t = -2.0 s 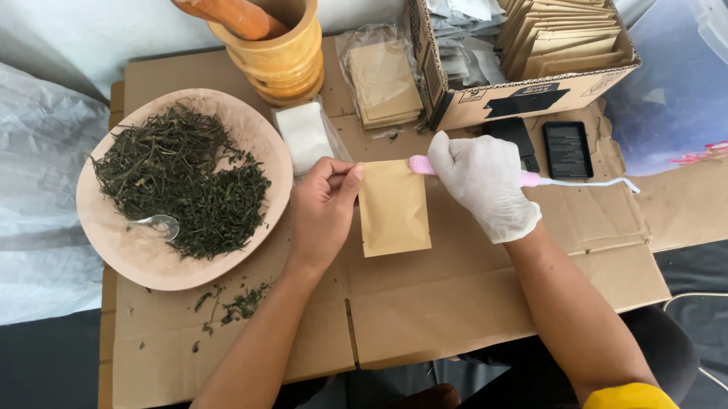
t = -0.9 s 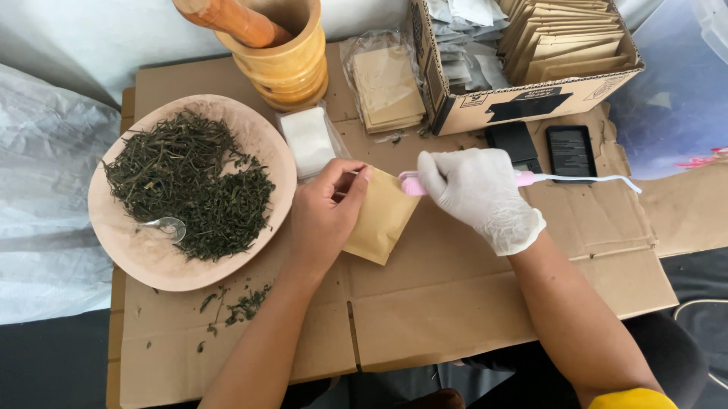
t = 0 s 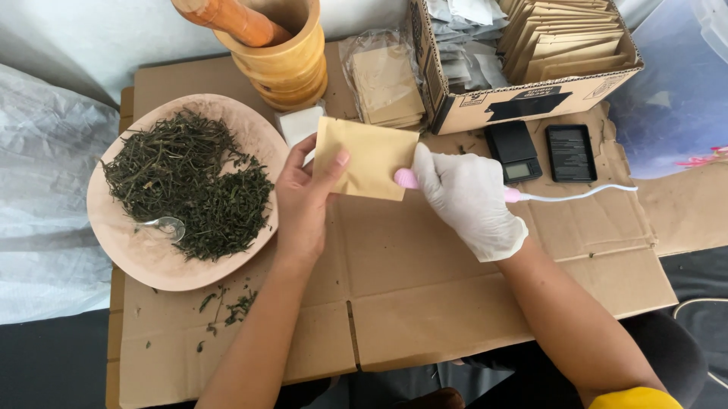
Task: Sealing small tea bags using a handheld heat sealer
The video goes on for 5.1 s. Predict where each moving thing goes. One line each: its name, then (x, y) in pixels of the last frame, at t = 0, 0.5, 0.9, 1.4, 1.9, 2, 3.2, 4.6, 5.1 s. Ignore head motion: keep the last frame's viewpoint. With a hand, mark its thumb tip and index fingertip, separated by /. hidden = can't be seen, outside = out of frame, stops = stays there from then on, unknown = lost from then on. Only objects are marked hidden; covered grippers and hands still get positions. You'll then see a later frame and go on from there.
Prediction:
brown kraft paper pouch: (365, 158) (368, 149) (358, 167) (349, 154) (345, 154) (359, 160) (385, 168) (377, 163) (382, 226)
pink handheld heat sealer: (455, 186) (453, 190) (449, 190) (441, 193) (442, 187) (444, 193) (476, 184) (466, 182) (449, 213)
left hand: (344, 158)/(325, 135) (402, 191)/(409, 194) (397, 187)/(411, 197) (390, 183)/(401, 192) (388, 180)/(396, 189) (397, 188)/(406, 196) (417, 213)/(424, 229) (414, 210)/(416, 229) (400, 202)/(397, 191)
right hand: (420, 153)/(428, 183) (416, 151)/(426, 183) (409, 157)/(409, 175) (399, 196)/(396, 171) (393, 221)/(398, 160) (387, 223)/(399, 172) (425, 187)/(438, 187) (414, 195)/(415, 167) (407, 249)/(404, 220)

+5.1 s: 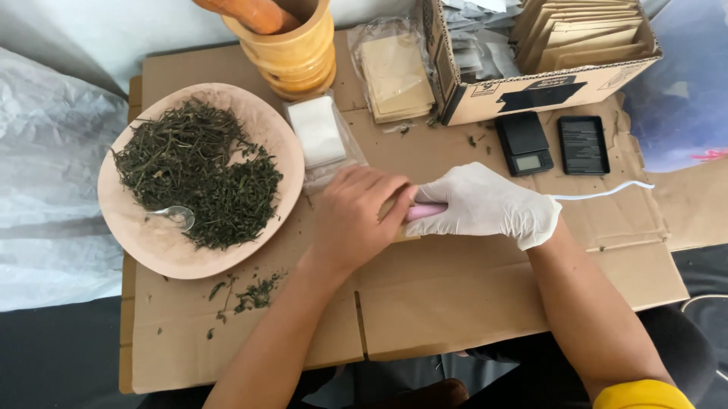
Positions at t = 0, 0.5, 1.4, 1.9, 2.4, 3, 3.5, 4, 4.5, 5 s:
brown kraft paper pouch: (392, 216) (393, 213) (388, 196) (408, 211) (413, 216) (421, 216) (424, 217) (427, 217) stops
pink handheld heat sealer: (461, 204) (461, 213) (464, 169) (465, 187) stops
left hand: (412, 192)/(409, 181) (406, 186)/(402, 186) (365, 153)/(369, 151) (399, 167)/(396, 172) (405, 171)/(402, 178) (409, 179)/(405, 173) (412, 184)/(396, 168) (411, 187)/(399, 165) (414, 188)/(405, 164) (415, 187)/(408, 163)
right hand: (417, 239)/(415, 211) (415, 246)/(418, 228) (410, 162)/(418, 138) (414, 150)/(424, 173) (418, 151)/(432, 181) (423, 150)/(433, 172) (424, 149)/(442, 172) stops

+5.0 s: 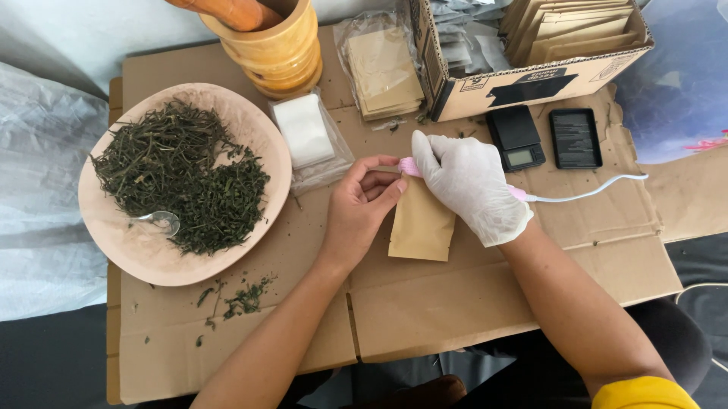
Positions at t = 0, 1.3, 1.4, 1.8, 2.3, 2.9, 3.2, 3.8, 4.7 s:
brown kraft paper pouch: (422, 215) (419, 216) (417, 215) (413, 212) (416, 211) (409, 210) (403, 208) (380, 192) (391, 199)
pink handheld heat sealer: (462, 181) (455, 175) (453, 174) (448, 175) (452, 172) (451, 169) (456, 167) (471, 160) (463, 164)
left hand: (405, 185)/(397, 160) (409, 180)/(404, 166) (408, 180)/(402, 168) (397, 175)/(393, 172) (415, 192)/(413, 192) (407, 186)/(394, 219) (398, 183)/(388, 213) (373, 166)/(374, 178) (415, 191)/(405, 195)
right hand: (412, 141)/(433, 172) (411, 140)/(430, 170) (407, 143)/(427, 169) (407, 151)/(428, 173) (421, 139)/(443, 175) (424, 140)/(443, 174) (434, 138)/(448, 174) (451, 125)/(467, 162) (441, 134)/(459, 170)

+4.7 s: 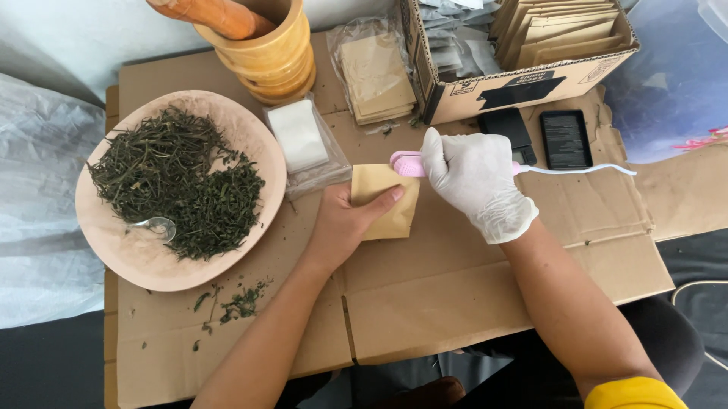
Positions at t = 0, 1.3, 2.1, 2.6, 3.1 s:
brown kraft paper pouch: (383, 201) (394, 235) (376, 223) (379, 206) (344, 184)
pink handheld heat sealer: (455, 166) (437, 181) (440, 183) (446, 175) (463, 168)
left hand: (407, 193)/(397, 197) (412, 213)/(397, 226) (393, 210)/(375, 227) (378, 174)/(373, 163) (312, 157)/(310, 145)
right hand: (432, 136)/(451, 172) (401, 158)/(430, 191) (401, 159)/(429, 187) (408, 146)/(434, 181) (426, 136)/(445, 165)

